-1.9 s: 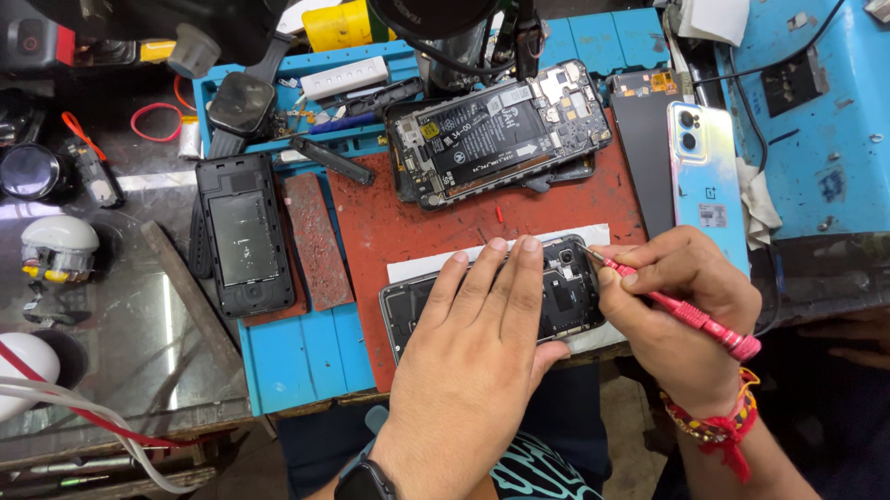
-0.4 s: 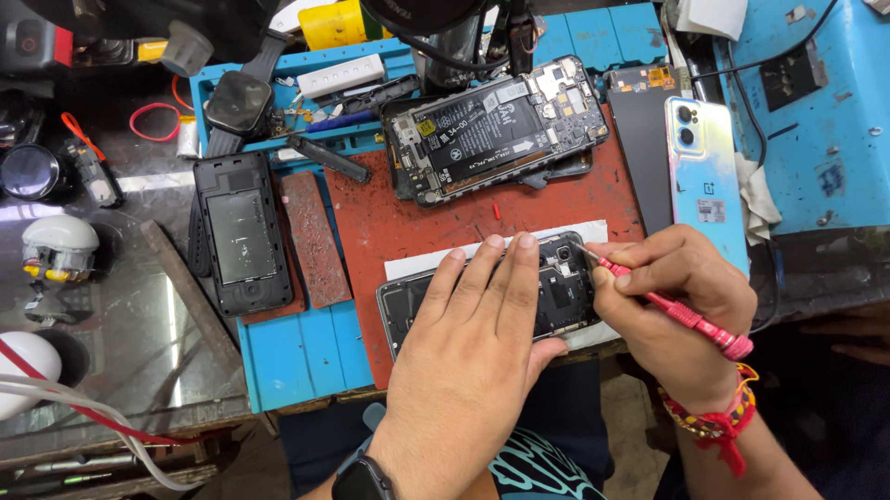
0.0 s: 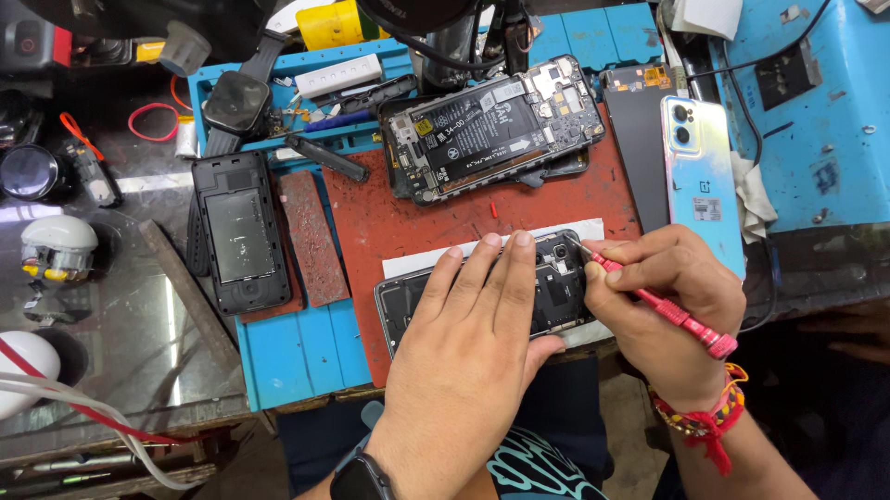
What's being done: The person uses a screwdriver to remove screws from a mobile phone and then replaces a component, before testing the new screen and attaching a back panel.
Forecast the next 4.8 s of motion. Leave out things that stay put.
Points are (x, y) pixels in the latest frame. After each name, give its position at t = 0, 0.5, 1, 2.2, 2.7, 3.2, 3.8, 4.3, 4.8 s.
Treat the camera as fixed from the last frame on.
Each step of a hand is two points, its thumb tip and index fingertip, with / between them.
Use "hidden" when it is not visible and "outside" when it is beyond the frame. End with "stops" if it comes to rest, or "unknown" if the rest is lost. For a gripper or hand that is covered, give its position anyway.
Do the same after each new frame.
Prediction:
red precision screwdriver: (656, 301) (659, 304) (659, 303) (665, 302) (659, 305) (659, 300) (658, 299) (686, 282) (604, 257)
right hand: (590, 267)/(617, 279) (592, 267)/(618, 281) (594, 263)/(621, 276) (597, 265)/(623, 278) (591, 266)/(619, 279) (593, 265)/(619, 278) (592, 265)/(619, 278) (624, 238)/(618, 228) (593, 254)/(588, 249)

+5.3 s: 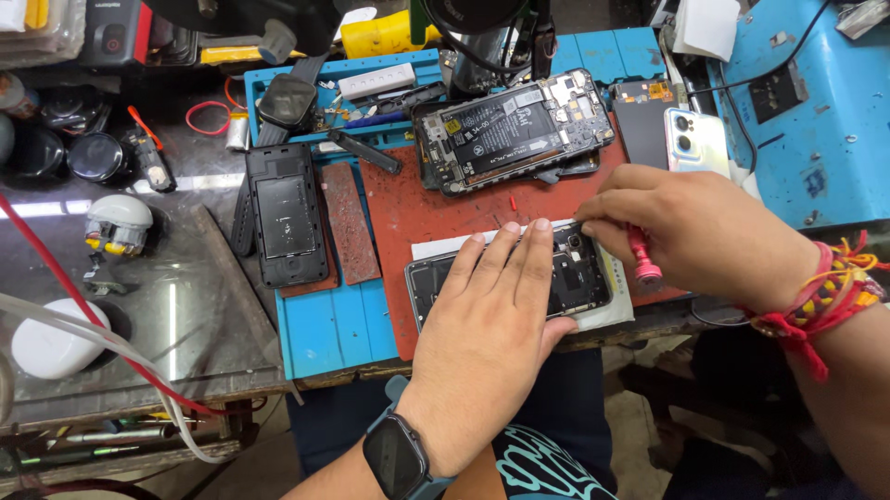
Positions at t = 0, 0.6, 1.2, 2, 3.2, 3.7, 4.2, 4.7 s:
red precision screwdriver: (636, 236) (800, 281) (651, 327) (650, 320) (647, 320) (647, 320) (627, 354) (609, 346)
left hand: (575, 330)/(539, 226) (573, 329)/(546, 225) (569, 325)/(540, 221) (566, 327)/(530, 217) (565, 328)/(527, 216) (567, 327)/(528, 215) (563, 332)/(525, 221) (555, 334)/(522, 223)
right hand: (606, 238)/(589, 220) (727, 245)/(718, 273) (599, 300)/(621, 271) (593, 305)/(615, 272) (594, 302)/(615, 274) (595, 300)/(616, 274) (593, 313)/(601, 299) (587, 319)/(613, 325)

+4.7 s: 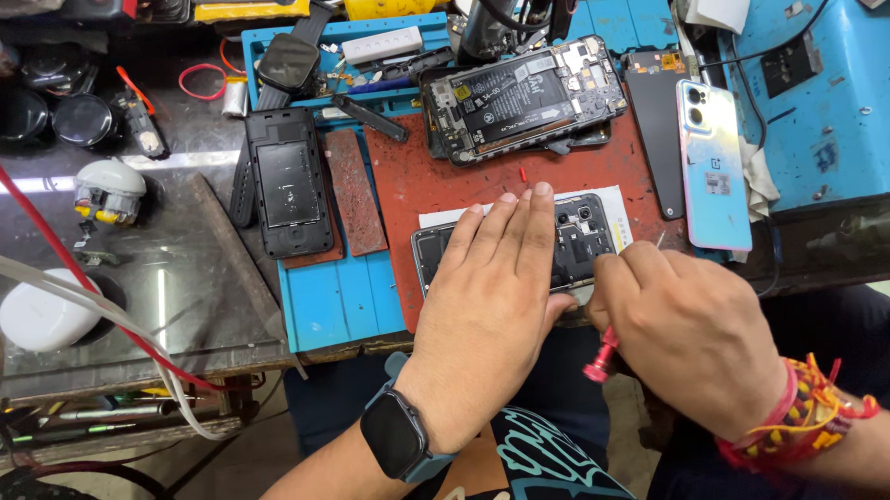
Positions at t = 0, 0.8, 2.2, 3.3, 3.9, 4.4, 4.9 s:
red precision screwdriver: (622, 319) (678, 314) (653, 299) (605, 227) (603, 230) (614, 234) (652, 284)
smartphone with new screen: (513, 249) (518, 252) (512, 249) (520, 228) (520, 229) (516, 241) (512, 246)
left hand: (568, 306)/(540, 190) (573, 307)/(536, 190) (507, 312)/(473, 202) (525, 279)/(504, 174) (529, 284)/(497, 166) (454, 334)/(418, 227) (433, 337)/(407, 269)
right hand: (600, 292)/(627, 298) (631, 309)/(646, 291) (577, 312)/(598, 276) (557, 289)/(555, 193) (557, 291)/(555, 199) (565, 299)/(571, 192) (741, 308)/(718, 250)

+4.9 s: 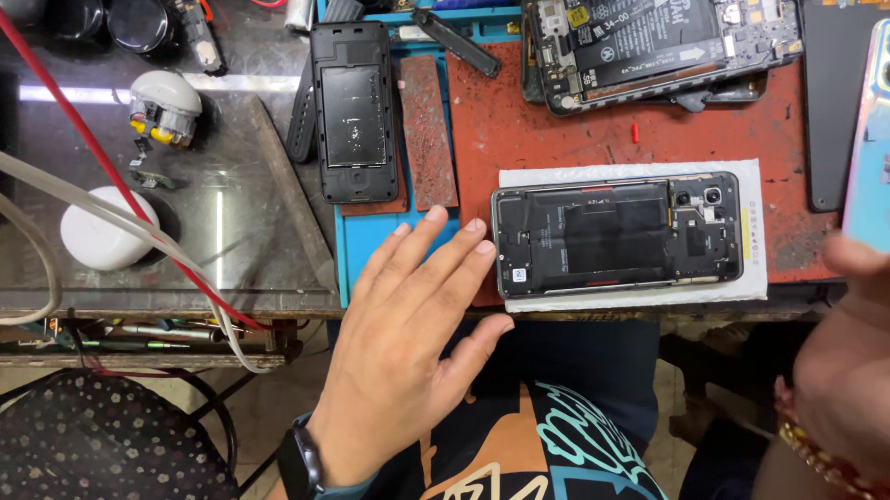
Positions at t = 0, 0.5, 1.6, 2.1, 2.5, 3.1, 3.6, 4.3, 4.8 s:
red precision screwdriver: (774, 305) (799, 362) outside outside (839, 486) (734, 437) (662, 439) (670, 433) (667, 445)
iridescent blue phone back panel: (873, 146) (873, 146) (879, 160) (878, 211) (686, 345) (561, 350) (586, 387) (582, 375) (537, 360)
left hand: (500, 325)/(485, 246) (488, 337)/(509, 302) (522, 357)/(510, 336) (618, 377)/(602, 304) (639, 386)/(613, 356) (465, 376)/(478, 407) (595, 444)/(588, 413) (597, 432)/(588, 397) (553, 407)/(549, 367)
right hand: (887, 353)/(870, 275) outside/(808, 365) outside outside (735, 454)/(781, 433) (664, 431)/(674, 404) (607, 432)/(597, 398) (616, 429)/(590, 394) (601, 438)/(591, 426)

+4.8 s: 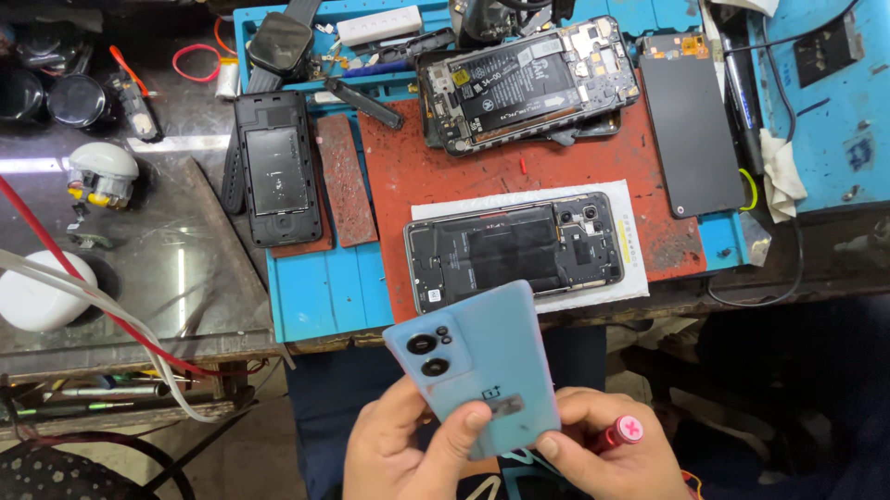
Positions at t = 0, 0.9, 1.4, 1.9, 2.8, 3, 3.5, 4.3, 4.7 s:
red precision screwdriver: (606, 439) (613, 460) (585, 475) (672, 434) (682, 380) (695, 376) (684, 336) (646, 305) (647, 308)
iridescent blue phone back panel: (478, 374) (491, 419) (527, 412) (525, 413) (525, 235) (523, 238) (523, 236) (513, 243) (513, 247)
left hand: (487, 412)/(484, 377) (479, 454)/(479, 406) (476, 426)/(481, 342) (530, 479)/(531, 339) (548, 296)/(565, 205) (544, 293)/(562, 203) (546, 297)/(557, 203) (549, 309)/(552, 205) (507, 323)/(504, 227)
right hand: (548, 441)/(539, 431) (559, 494)/(571, 475) (563, 478)/(536, 425) (611, 432)/(593, 384) (631, 364)/(616, 336) (635, 356)/(626, 327) (626, 305)/(639, 262) (592, 289)/(604, 247) (592, 290)/(603, 251)

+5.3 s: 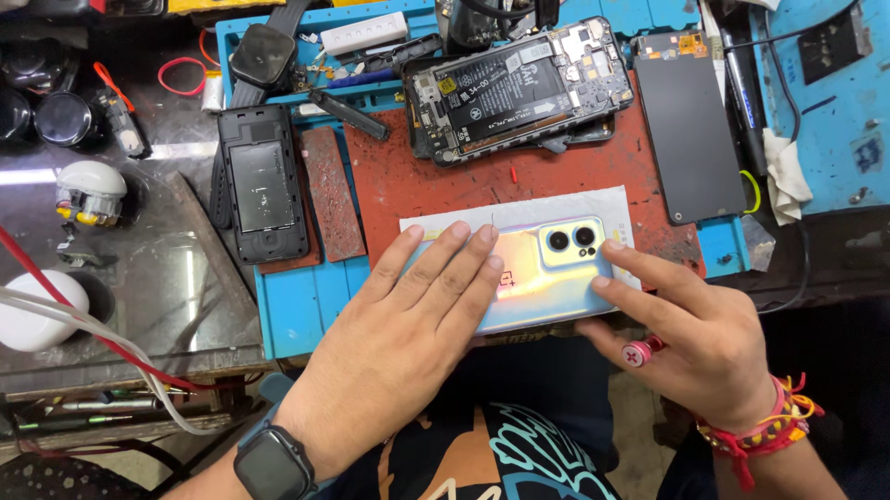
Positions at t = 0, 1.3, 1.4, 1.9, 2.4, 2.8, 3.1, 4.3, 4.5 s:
red precision screwdriver: (649, 347) (641, 436) (637, 452) (624, 445) outside outside outside outside outside
smartphone with new screen: (506, 278) (509, 354) (500, 383) (498, 396) (517, 386) (523, 385) (519, 367) (509, 353) (512, 353)
left hand: (465, 335)/(491, 257) (494, 388)/(505, 343) (440, 367)/(521, 339) (375, 314)/(541, 357) (411, 295)/(570, 351) (423, 297)/(566, 334) (410, 284)/(563, 327) (403, 286)/(546, 299) (407, 287)/(548, 299)
right hand: (590, 326)/(602, 281) (564, 426)/(548, 367) (563, 446)/(542, 388) (562, 446)/(545, 401) outside/(639, 486) outside/(621, 481) outside/(634, 487) outside/(577, 477) outside/(572, 463)

